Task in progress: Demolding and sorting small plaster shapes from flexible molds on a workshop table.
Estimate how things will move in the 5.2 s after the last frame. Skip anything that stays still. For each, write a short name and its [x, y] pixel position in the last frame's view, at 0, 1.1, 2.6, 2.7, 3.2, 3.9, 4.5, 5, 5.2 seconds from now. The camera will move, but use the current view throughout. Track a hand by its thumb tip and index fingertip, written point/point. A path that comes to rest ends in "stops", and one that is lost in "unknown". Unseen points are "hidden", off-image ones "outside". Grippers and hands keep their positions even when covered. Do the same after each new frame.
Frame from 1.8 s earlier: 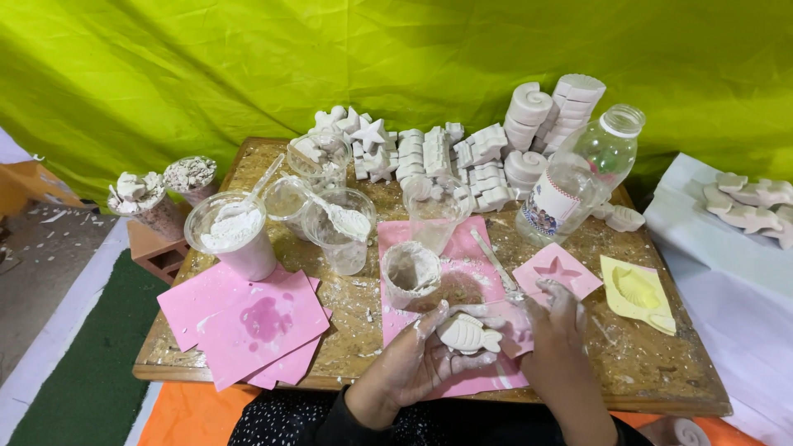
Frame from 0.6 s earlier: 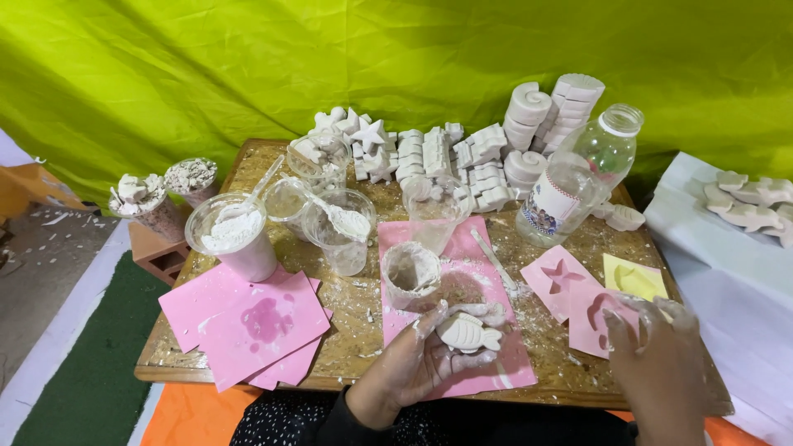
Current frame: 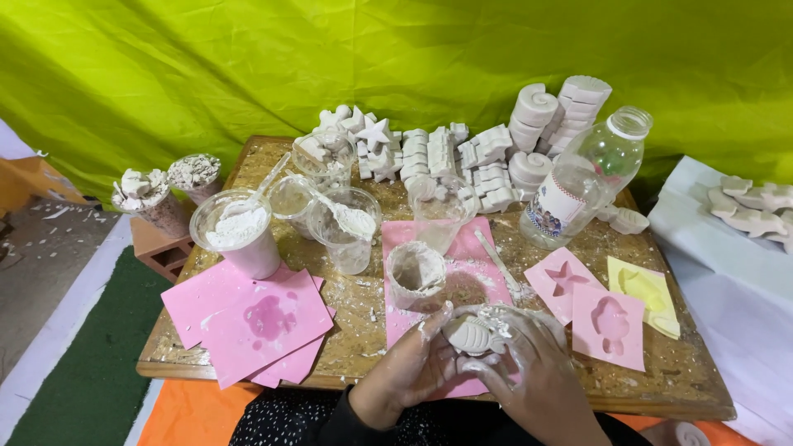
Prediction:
white plaster fish: [473, 334] [544, 313] [423, 131] [418, 132] [406, 141] [418, 149] stops
right hand: [477, 374]/[503, 320] [578, 314]/[538, 293] [418, 143]/[430, 103] [412, 144]/[425, 105] [402, 156]/[411, 104] [523, 297]/[525, 289] [496, 339]/[490, 342] [492, 347]/[490, 354] [494, 352]/[487, 352]

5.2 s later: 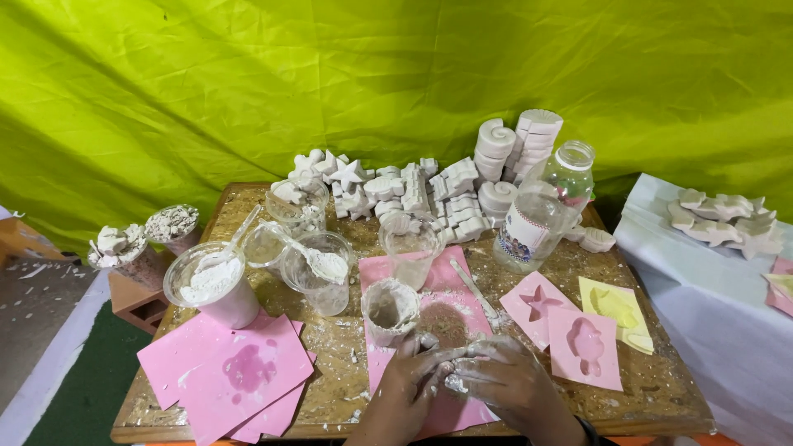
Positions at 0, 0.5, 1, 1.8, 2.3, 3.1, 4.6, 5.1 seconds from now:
yellow mold with plaster seahorse: [783, 287] [783, 287] [783, 287] [783, 287] [783, 287] outside hidden hidden
pink paper sheet: [778, 302] [778, 302] [778, 302] [778, 302] [778, 302] [785, 307] outside [526, 325]
left hand: [443, 368]/[462, 356] [438, 360]/[436, 360] [432, 368]/[443, 348] [422, 382]/[452, 342] [426, 374]/[450, 347] [431, 377]/[450, 351] [438, 373]/[453, 343] [440, 372]/[437, 324]
right hand: [470, 386]/[464, 387] [478, 368]/[464, 347] [471, 360]/[470, 350] [485, 344]/[493, 323] [723, 287]/outside [766, 318]/[786, 297] outside [561, 349]/[556, 325]

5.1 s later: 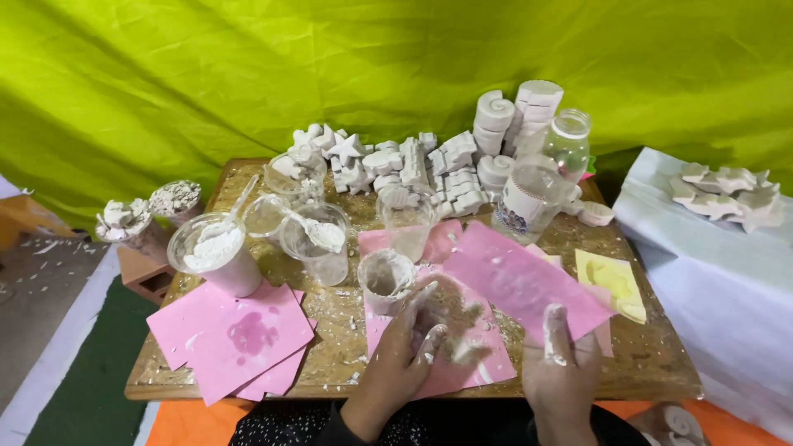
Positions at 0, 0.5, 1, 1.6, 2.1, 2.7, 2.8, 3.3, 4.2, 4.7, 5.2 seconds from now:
yellow mold with plaster seahorse: hidden hidden [541, 277] [533, 270] [512, 279] [537, 285] [530, 275] [500, 267] [477, 298] stops
pink paper sheet: [525, 284] [481, 307] [491, 335] [356, 347] [219, 330] [224, 323] stops
left hand: [439, 328]/[438, 283] [441, 326]/[420, 285] [427, 335]/[436, 310] [284, 358]/[288, 339] [171, 360]/[165, 340] [184, 366]/[193, 309] [272, 360]/[275, 315] [478, 284]/[475, 284] [459, 305]/[450, 312] [452, 302]/[454, 289] [459, 307]/[458, 302]
right hand: [559, 309]/[556, 286] [512, 320]/[503, 318] [602, 312]/[589, 280] [578, 297]/[563, 275] [554, 292]/[555, 273] [566, 292]/[576, 300] [563, 281]/[563, 274] [534, 276]/[537, 265] [503, 295]/[500, 293] [497, 304]/[496, 296] [503, 302]/[491, 290]

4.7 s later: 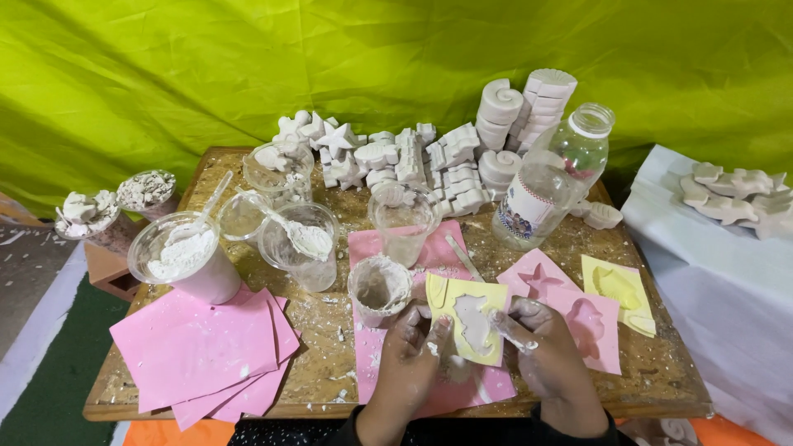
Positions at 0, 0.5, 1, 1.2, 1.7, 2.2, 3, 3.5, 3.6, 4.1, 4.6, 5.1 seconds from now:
yellow mold with plaster seahorse: [468, 318] [473, 323] [470, 326] [471, 327] [482, 333] [483, 331] [475, 315] [475, 316] [475, 316] [467, 309] [466, 311] [470, 317]
left hand: [447, 320]/[449, 305] [455, 326]/[454, 321] [450, 322]/[447, 300] [453, 323]/[455, 301] [459, 330]/[460, 319] [459, 326]/[459, 324] [482, 348]/[466, 306] [478, 343]/[470, 310] [477, 343]/[469, 309] [471, 340]/[464, 306] [471, 343]/[463, 304] [477, 348]/[466, 309]
right hand: [494, 319]/[493, 310] [501, 317]/[488, 303] [495, 313]/[491, 307] [498, 311]/[493, 305] [528, 310]/[524, 302] [516, 311]/[513, 296] [506, 317]/[515, 322] [505, 312]/[518, 331] [505, 313]/[516, 328] [507, 324]/[509, 326] [507, 331]/[500, 315] [511, 328]/[507, 323]

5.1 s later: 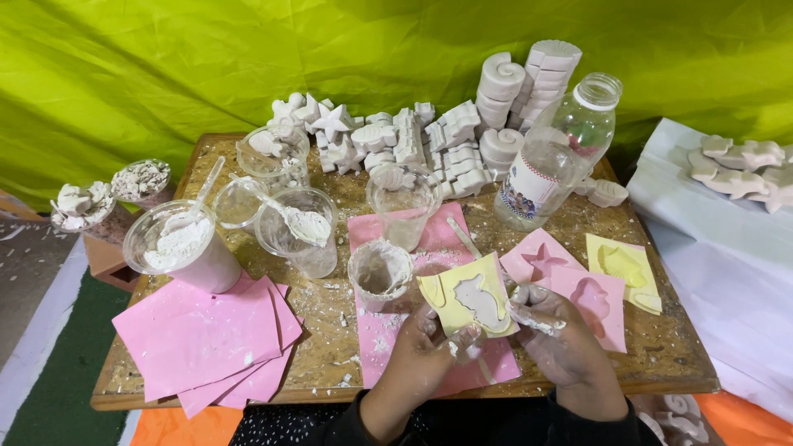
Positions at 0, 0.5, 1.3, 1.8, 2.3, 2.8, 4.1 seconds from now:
yellow mold with plaster seahorse: [470, 299] [470, 298] [468, 298] [469, 298] [474, 304] [479, 315] [480, 318]
left hand: [477, 330]/[465, 291] [476, 330]/[465, 289] [476, 329]/[463, 290] [477, 330]/[462, 286] [464, 316]/[470, 299] [463, 311]/[466, 302] [458, 312]/[452, 297]
right hand: [511, 309]/[508, 304] [511, 310]/[513, 304] [509, 314]/[511, 310] [506, 312]/[507, 309] [501, 304]/[502, 309] [505, 299]/[505, 296] [504, 293]/[508, 282]

